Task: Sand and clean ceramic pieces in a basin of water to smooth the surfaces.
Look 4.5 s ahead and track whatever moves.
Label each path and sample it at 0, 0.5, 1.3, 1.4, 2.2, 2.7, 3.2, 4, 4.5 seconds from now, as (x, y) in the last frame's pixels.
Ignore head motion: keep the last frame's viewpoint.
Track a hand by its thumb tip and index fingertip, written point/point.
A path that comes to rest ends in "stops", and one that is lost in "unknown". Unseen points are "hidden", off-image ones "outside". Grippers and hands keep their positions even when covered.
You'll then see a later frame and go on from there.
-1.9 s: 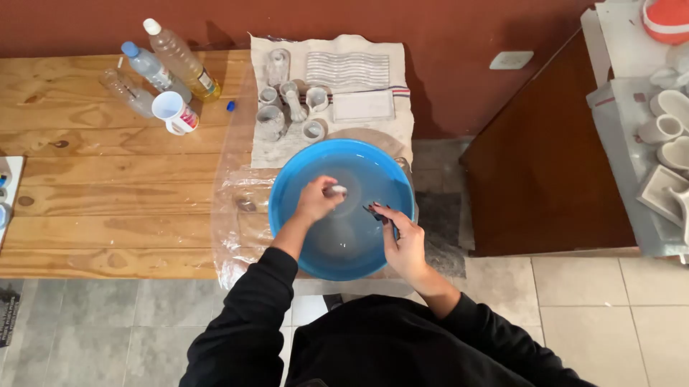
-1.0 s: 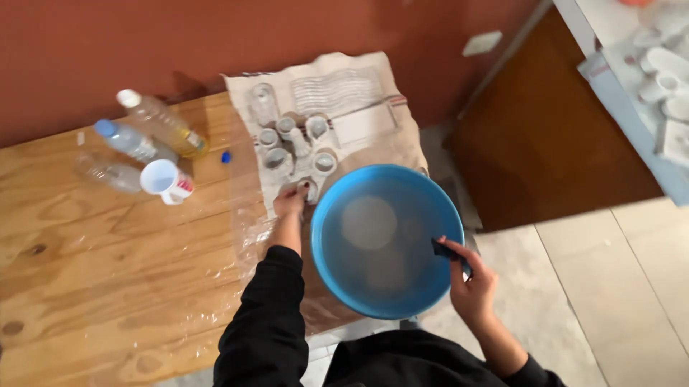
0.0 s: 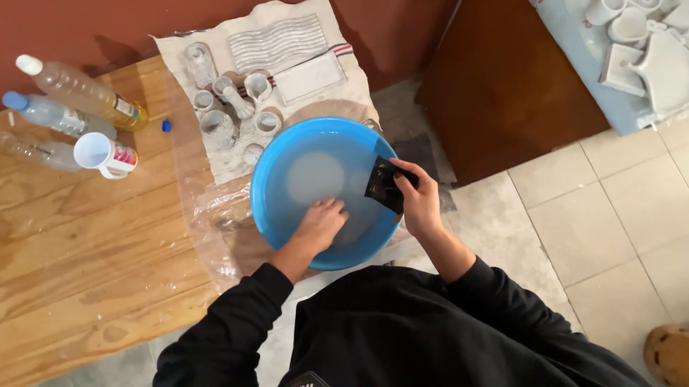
heart-shaped ceramic dish: hidden (324, 202) hidden hidden (304, 195) (310, 204) (318, 207) (323, 209) (325, 207)
black and yellow sandpaper: (388, 184) (387, 186) (392, 204) (393, 204) (339, 187) (316, 192) (329, 200) (326, 200) (341, 197)
left hand: (334, 229)/(341, 221) (337, 216)/(331, 191) (333, 189)/(321, 166) (332, 187)/(318, 164) (280, 185)/(301, 169) (287, 184)/(307, 173) (300, 188)/(323, 181) (302, 188)/(322, 182) (300, 188)/(327, 178)
right hand: (396, 175)/(390, 162) (393, 177)/(384, 166) (398, 193)/(387, 184) (399, 194)/(389, 185) (344, 190)/(328, 175) (322, 219)/(295, 204) (339, 235)/(314, 218) (340, 229)/(310, 216) (345, 214)/(321, 205)

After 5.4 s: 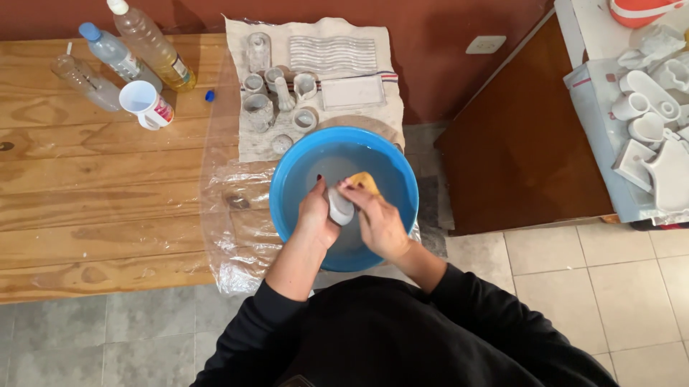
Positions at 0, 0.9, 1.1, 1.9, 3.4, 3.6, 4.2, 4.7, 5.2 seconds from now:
black and yellow sandpaper: (362, 185) (366, 195) (367, 193) (361, 195) (381, 202) (377, 205) stops
left hand: (320, 178)/(341, 176) (314, 175)/(338, 171) (313, 177)/(340, 175) (314, 179)/(341, 178) (338, 193)/(332, 167) (334, 190)/(335, 178) (325, 185)/(327, 167) (329, 174)/(324, 165) (321, 164)/(319, 164)
right hand: (361, 206)/(347, 190) (366, 215)/(355, 195) (363, 215)/(353, 192) (353, 217)/(343, 196) (390, 210)/(378, 195) (386, 211)/(374, 199) (387, 212)/(375, 200) stops

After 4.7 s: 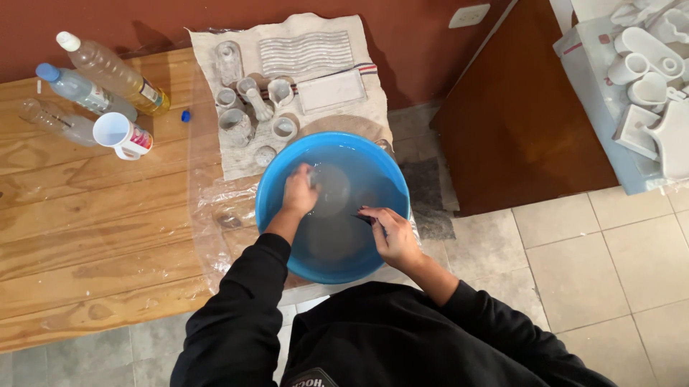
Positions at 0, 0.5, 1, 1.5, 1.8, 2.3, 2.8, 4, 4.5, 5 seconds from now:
heart-shaped ceramic dish: hidden hidden (317, 181) (328, 185) (306, 172) (242, 163) (235, 156) stops
shell-shaped ceramic dish: hidden hidden hidden hidden hidden (314, 226) (314, 226) (338, 221) (319, 195) (318, 203)
black and yellow sandpaper: (366, 217) (366, 218) (369, 216) (373, 216) (380, 210) (384, 211) (384, 193) (392, 213) (390, 207) (357, 199)
left hand: (319, 179)/(312, 169) (309, 169)/(308, 168) (303, 181)/(303, 170) (320, 197)/(320, 182) (306, 188)/(307, 178) (244, 178)/(248, 170) (310, 189)/(308, 182) (356, 234)/(322, 204) (308, 189)/(314, 168) (295, 180)/(326, 168)
right hand: (376, 220)/(363, 210) (378, 220)/(365, 211) (380, 214)/(368, 206) (382, 211)/(372, 204) (391, 204)/(380, 197) (395, 206)/(385, 198) (401, 182)/(392, 171) (403, 197)/(392, 187) (404, 195)/(397, 186) (364, 202)/(355, 180)

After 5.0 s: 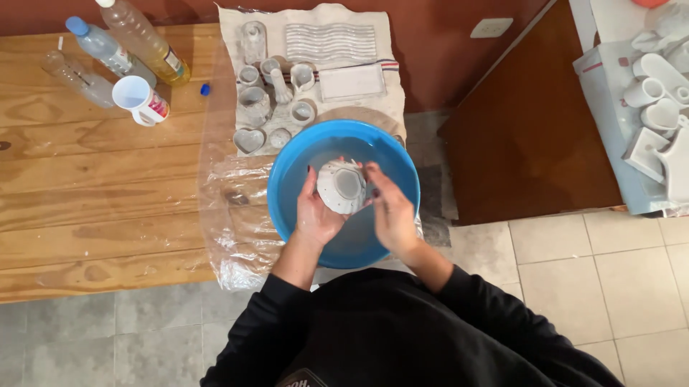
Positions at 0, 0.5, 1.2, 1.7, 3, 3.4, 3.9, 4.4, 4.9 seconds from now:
black and yellow sandpaper: (371, 191) (353, 180) (354, 174) (355, 177) (352, 181) (350, 177) (358, 198) (395, 178) (393, 182)
left hand: (311, 167)/(343, 158) (309, 163)/(342, 155) (302, 164)/(335, 156) (303, 166)/(334, 159) (324, 173)/(343, 157) (318, 169)/(344, 157) (308, 169)/(338, 163) (348, 191)/(347, 169) (324, 173)/(331, 169)
right hand: (378, 194)/(371, 172) (348, 214)/(331, 189) (365, 200)/(353, 174) (366, 199)/(356, 175) (364, 193)/(357, 172) (360, 208)/(347, 185) (365, 223)/(350, 207) (401, 179)/(404, 167) (399, 181)/(399, 179)

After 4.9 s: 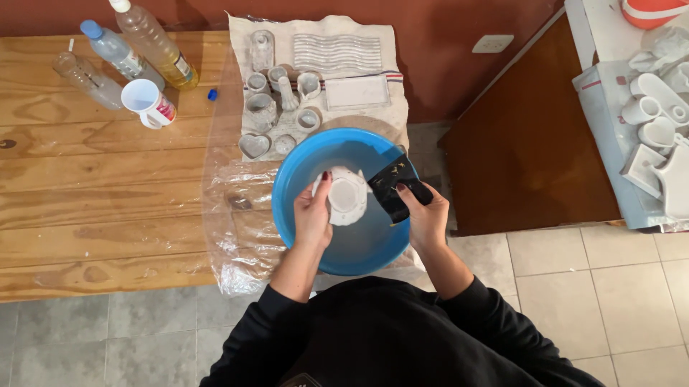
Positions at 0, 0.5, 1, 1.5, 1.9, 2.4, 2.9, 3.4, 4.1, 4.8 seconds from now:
shell-shaped ceramic dish: (343, 196) (340, 197) (339, 180) (332, 177) (329, 179) (327, 179) (329, 179) (330, 178) (332, 182) (342, 178)
black and yellow sandpaper: (396, 188) (401, 188) (404, 194) (401, 197) stops
left hand: (328, 177)/(335, 173) (342, 192)/(337, 178) (343, 188)/(346, 182) (339, 194)/(340, 184) (339, 197)/(334, 183) (330, 197)/(328, 189) (327, 200)/(331, 185) (325, 197)/(328, 186) (328, 200)/(332, 192) (338, 186)/(340, 179)

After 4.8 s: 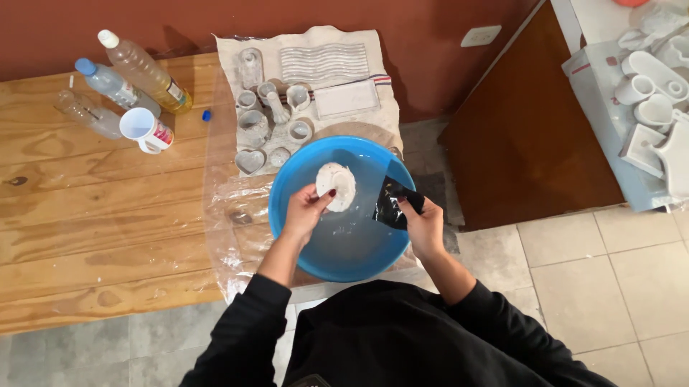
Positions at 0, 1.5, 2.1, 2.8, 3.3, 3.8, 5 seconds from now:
shell-shaped ceramic dish: (336, 187) (339, 186) (339, 192) (335, 193) (334, 189) (332, 178) (305, 207)
black and yellow sandpaper: (395, 203) (348, 185) (350, 189) (353, 195) (356, 208) (350, 209) (368, 163)
left hand: (332, 194)/(334, 188) (341, 204)/(344, 192) (330, 200)/(336, 187) (329, 199)/(334, 189) (321, 193)/(331, 188) (319, 192)/(327, 181) (276, 188)/(310, 185)
right hand: (401, 199)/(398, 199) (358, 202)/(345, 176) (365, 201)/(356, 175) (365, 211)/(353, 188) (356, 222)/(342, 202) (362, 224)/(335, 208) (369, 158)/(369, 141)

